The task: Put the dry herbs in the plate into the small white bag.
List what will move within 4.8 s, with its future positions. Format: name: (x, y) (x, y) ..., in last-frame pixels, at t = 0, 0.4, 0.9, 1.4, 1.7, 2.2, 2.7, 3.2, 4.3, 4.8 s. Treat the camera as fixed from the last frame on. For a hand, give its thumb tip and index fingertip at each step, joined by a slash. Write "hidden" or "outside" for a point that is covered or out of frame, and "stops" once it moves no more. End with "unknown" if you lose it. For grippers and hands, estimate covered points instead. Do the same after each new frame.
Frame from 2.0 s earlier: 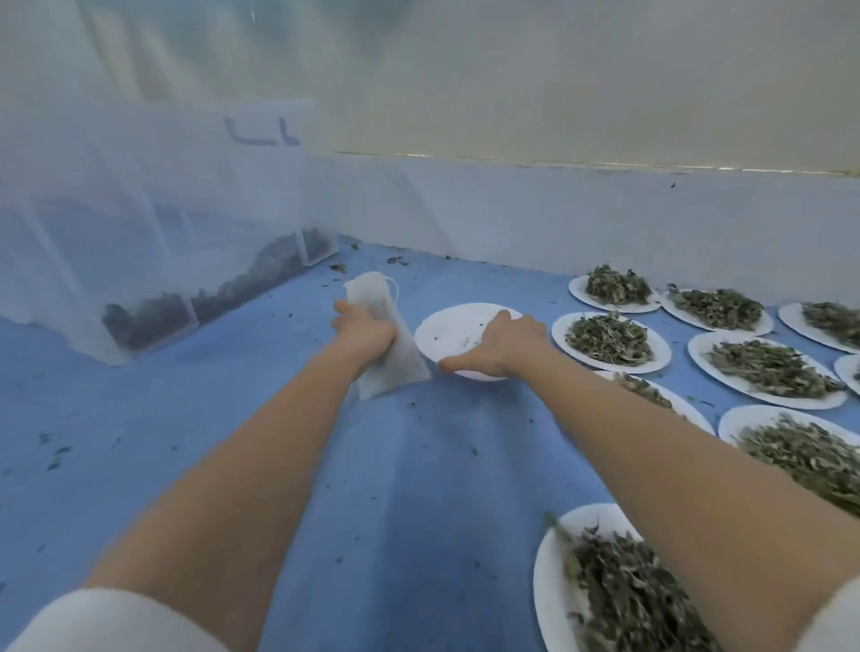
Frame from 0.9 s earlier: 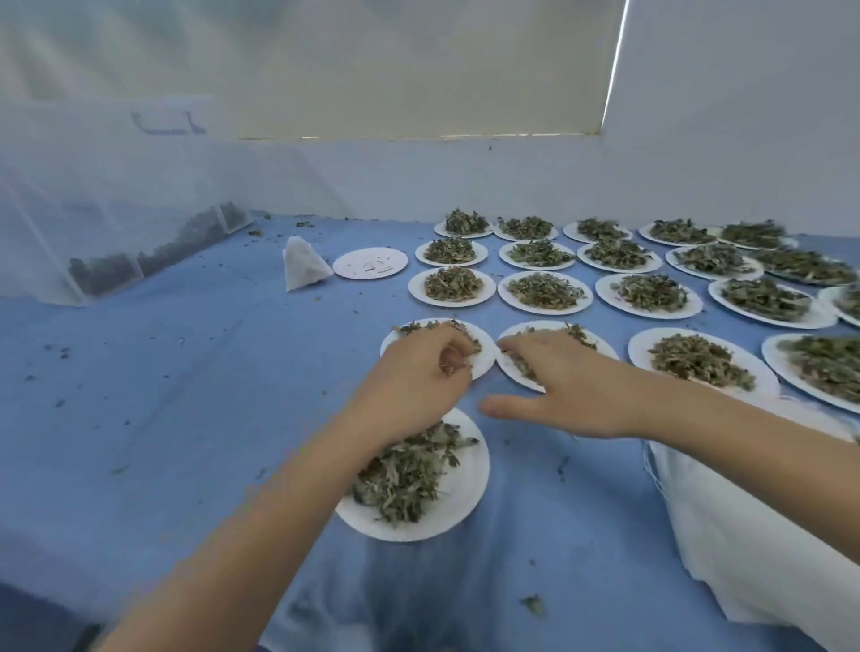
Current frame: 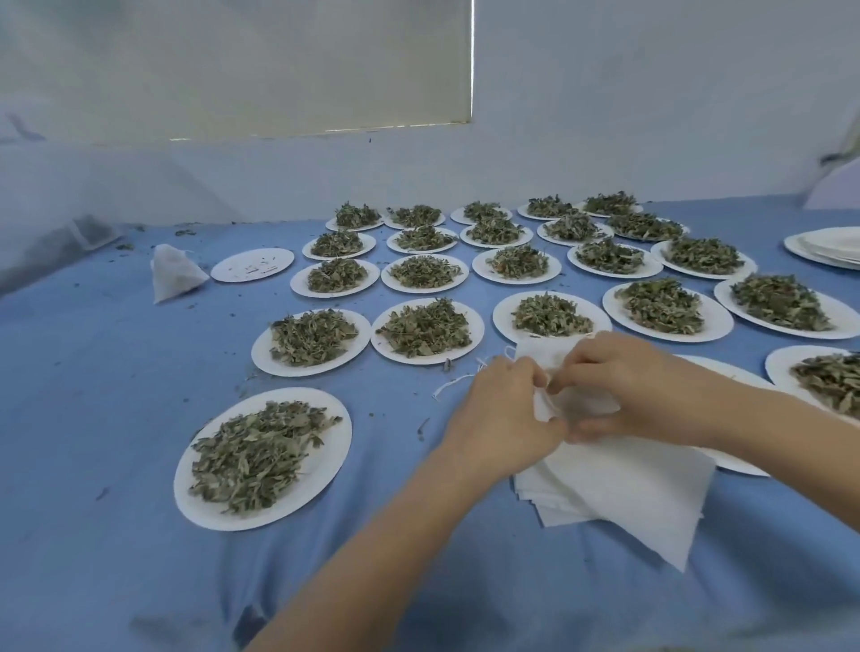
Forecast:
small white drawstring bag: (625, 470) (599, 470) (482, 388) (444, 356) (408, 337) (352, 302) (245, 266) (307, 294) (199, 444) (224, 421)
pile of dried herbs: (258, 454) (258, 454) (258, 454) (258, 454) (258, 454) (258, 454) (258, 454) (258, 454) (260, 459) (238, 440)
left hand: (562, 412)/(550, 376) (526, 392)/(518, 362) (470, 295)/(462, 299) (413, 245)/(429, 267) (396, 235)/(414, 251) (346, 212)/(356, 228) (344, 336)/(305, 214) (292, 295)/(285, 233) (183, 442)/(190, 380) (214, 423)/(214, 363)
right hand: (556, 437)/(534, 387) (538, 422)/(523, 387) (476, 326)/(499, 303) (430, 264)/(440, 249) (394, 271)/(407, 271) (346, 266)/(342, 284) (299, 262)/(249, 255) (278, 212)/(246, 244) (284, 422)/(269, 406) (255, 373)/(250, 363)

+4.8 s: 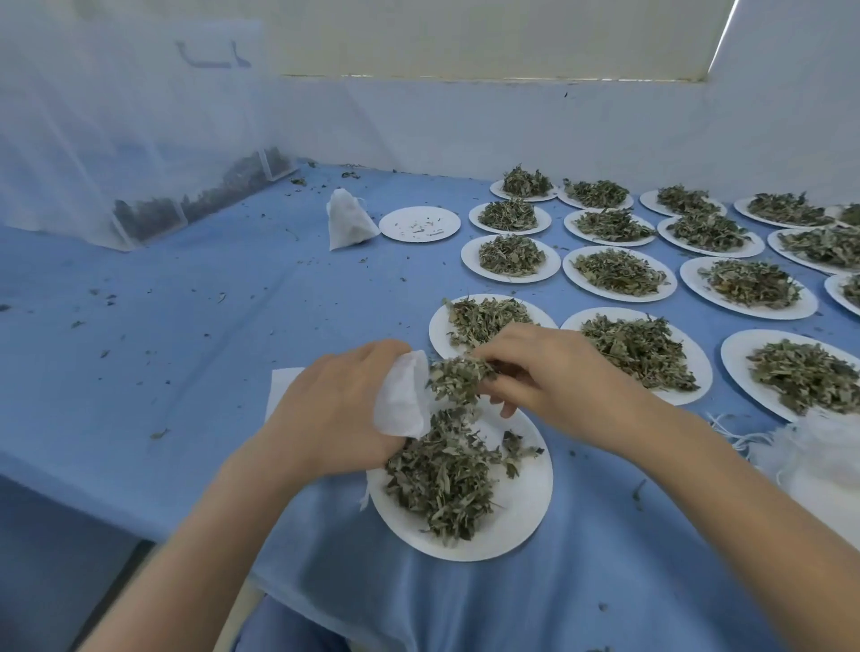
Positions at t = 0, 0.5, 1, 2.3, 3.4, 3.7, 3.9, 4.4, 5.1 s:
small white drawstring bag: (392, 397) (406, 399) (405, 386) (378, 412) (407, 400) (381, 394) (381, 397) (388, 405) (426, 410)
pile of dried herbs: (447, 457) (449, 465) (444, 469) (445, 472) (449, 481) (439, 473) (442, 460) (440, 464) (440, 484)
left hand: (408, 417)/(415, 350) (429, 426)/(431, 356) (425, 412)/(426, 346) (387, 447)/(391, 379) (426, 434)/(427, 366) (393, 431)/(392, 362) (393, 434)/(391, 366) (398, 442)/(398, 376) (444, 443)/(443, 375)
right hand: (470, 382)/(458, 364) (458, 385)/(429, 364) (447, 394)/(420, 358) (465, 408)/(455, 402) (435, 410)/(405, 407) (462, 511)/(449, 418) (454, 486)/(445, 414) (467, 458)/(459, 431) (443, 412)/(441, 409)

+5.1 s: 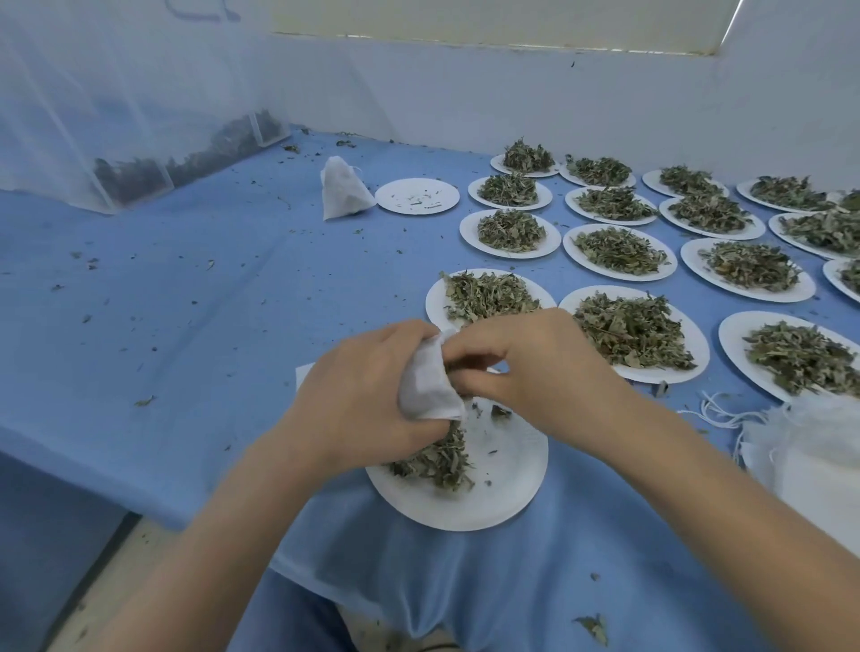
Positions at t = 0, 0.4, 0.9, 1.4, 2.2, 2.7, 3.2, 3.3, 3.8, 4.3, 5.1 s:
small white drawstring bag: (423, 380) (431, 379) (379, 351) (353, 362) (391, 369) (404, 374) (401, 376) (402, 378) (409, 377) (427, 383) (401, 378)
pile of dried herbs: (437, 454) (437, 459) (424, 435) (427, 437) (430, 434) (430, 446) (432, 450) (433, 449) (438, 455) (440, 458) (432, 459)
left hand: (442, 413)/(441, 346) (452, 409)/(460, 356) (387, 392)/(382, 315) (358, 400)/(354, 333) (395, 409)/(397, 336) (414, 411)/(415, 335) (417, 420)/(434, 357) (418, 423)/(437, 359) (422, 420)/(443, 353) (438, 403)/(456, 349) (415, 407)/(436, 328)
right hand: (441, 382)/(439, 380) (452, 381)/(440, 389) (444, 331)/(414, 310) (431, 419)/(421, 395) (452, 359)/(426, 341) (467, 366)/(403, 348) (450, 367)/(421, 325) (447, 370)/(421, 335) (445, 370)/(418, 344) (432, 381)/(441, 400) (411, 375)/(402, 385)

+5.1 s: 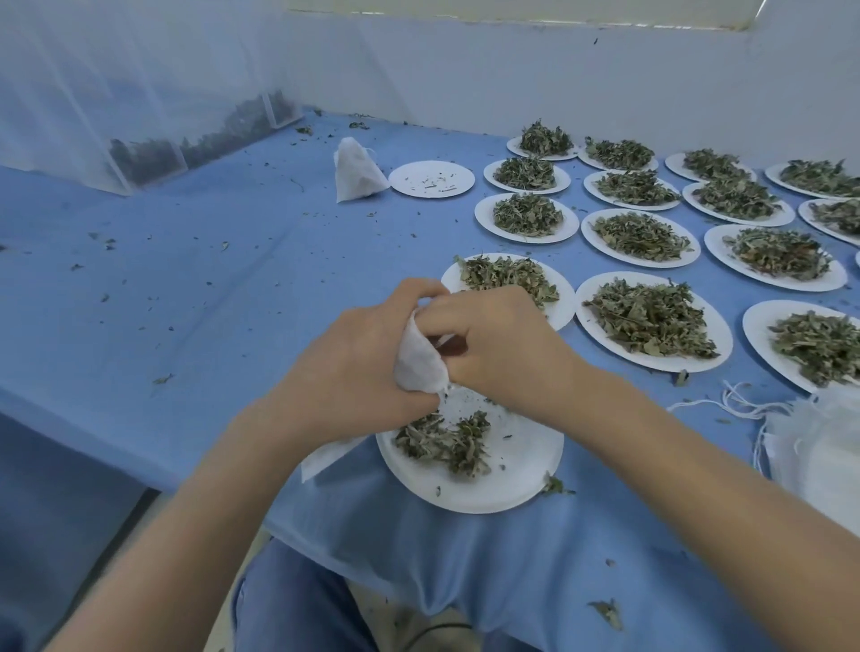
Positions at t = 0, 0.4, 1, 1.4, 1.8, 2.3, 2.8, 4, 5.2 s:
small white drawstring bag: (417, 360) (373, 345) (361, 354) (374, 363) (396, 361) (407, 360) (414, 364) (398, 369) (388, 351)
pile of dried herbs: (447, 441) (437, 433) (447, 433) (466, 433) (467, 441) (472, 442) (474, 442) (498, 415) hidden
left hand: (430, 389)/(453, 310) (369, 387)/(378, 320) (346, 395)/(362, 343) (363, 396)/(376, 347) (407, 399)/(411, 337) (421, 400)/(422, 338) (429, 391)/(435, 342) (398, 404)/(405, 350) (420, 385)/(405, 333)
right hand: (427, 358)/(418, 367) (426, 335)/(406, 313) (409, 437)/(398, 416) (451, 352)/(442, 341) (426, 369)/(385, 343) (437, 370)/(388, 344) (433, 362)/(429, 379) (460, 415)/(450, 418) (464, 352)/(441, 315)

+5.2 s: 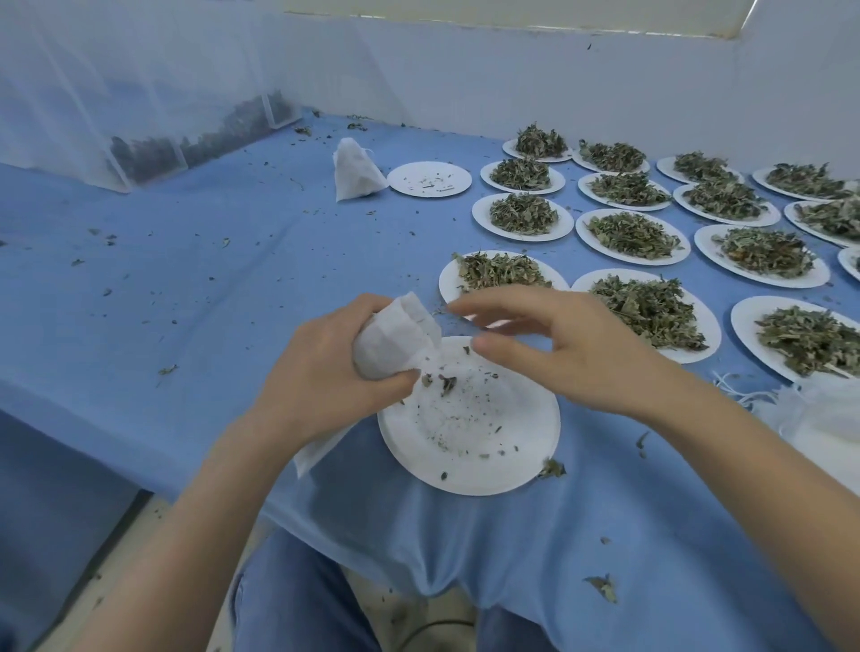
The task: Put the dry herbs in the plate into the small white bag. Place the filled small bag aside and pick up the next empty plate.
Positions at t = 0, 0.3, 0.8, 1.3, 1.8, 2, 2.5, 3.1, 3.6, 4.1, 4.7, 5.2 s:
small white drawstring bag: (391, 340) (388, 349) (351, 291) (330, 157) (343, 168) (341, 160) (332, 177) stops
white paper plate: (469, 415) (459, 417) (433, 347) (430, 163) (426, 173) (424, 167) (434, 173) stops
small white drawstring bag: hidden hidden hidden hidden hidden hidden (827, 494) outside outside outside (747, 329) (707, 314)
left hand: (422, 373)/(408, 323) (414, 380)/(402, 325) (369, 315)/(345, 260) (343, 139)/(309, 145) (339, 168)/(310, 149) (340, 164)/(308, 137) (464, 202)/(482, 173) (850, 442)/(853, 391) outside (837, 285)/(839, 297) (726, 240)/(745, 265) (714, 218)/(712, 269)
right hand: (465, 339)/(443, 304) (471, 509)/(495, 345) (429, 433)/(468, 286) (407, 189)/(466, 165) (403, 186)/(457, 167) (400, 175)/(450, 153) (473, 219)/(490, 160) (857, 441)/(859, 391) outside outside (729, 260)/(773, 280) (705, 271)/(700, 307)

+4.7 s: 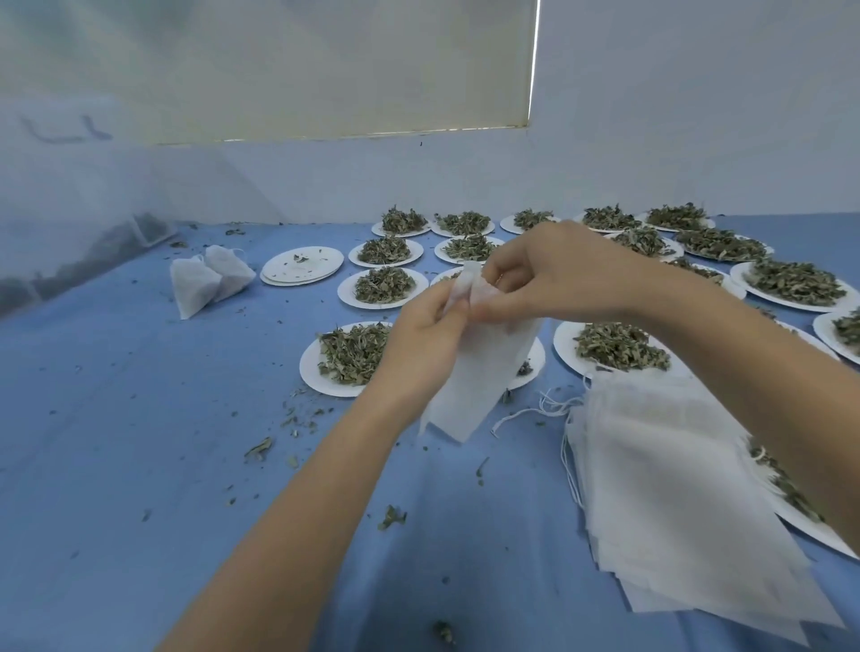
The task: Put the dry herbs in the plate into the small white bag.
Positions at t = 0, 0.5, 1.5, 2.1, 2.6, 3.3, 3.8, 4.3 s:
small white drawstring bag: (481, 356) (456, 350) (425, 315) (370, 310) (296, 318) (297, 329) (294, 327) (310, 326)
clump of dried herbs: (353, 354) (353, 354) (353, 354) (353, 354) (360, 357) (355, 309) (341, 315) (339, 326)
left hand: (470, 288)/(493, 304) (455, 274)/(465, 312) (413, 325)/(419, 275) (352, 337)/(359, 280) (284, 338)/(291, 289) (283, 350)/(289, 308) (298, 346)/(290, 304) (322, 343)/(309, 300)
right hand: (466, 304)/(500, 313) (457, 316)/(475, 342) (404, 252)/(369, 301) (403, 257)/(384, 275) (341, 343)/(351, 319) (348, 306)/(345, 290) (332, 314)/(338, 290) (323, 319)/(308, 300)

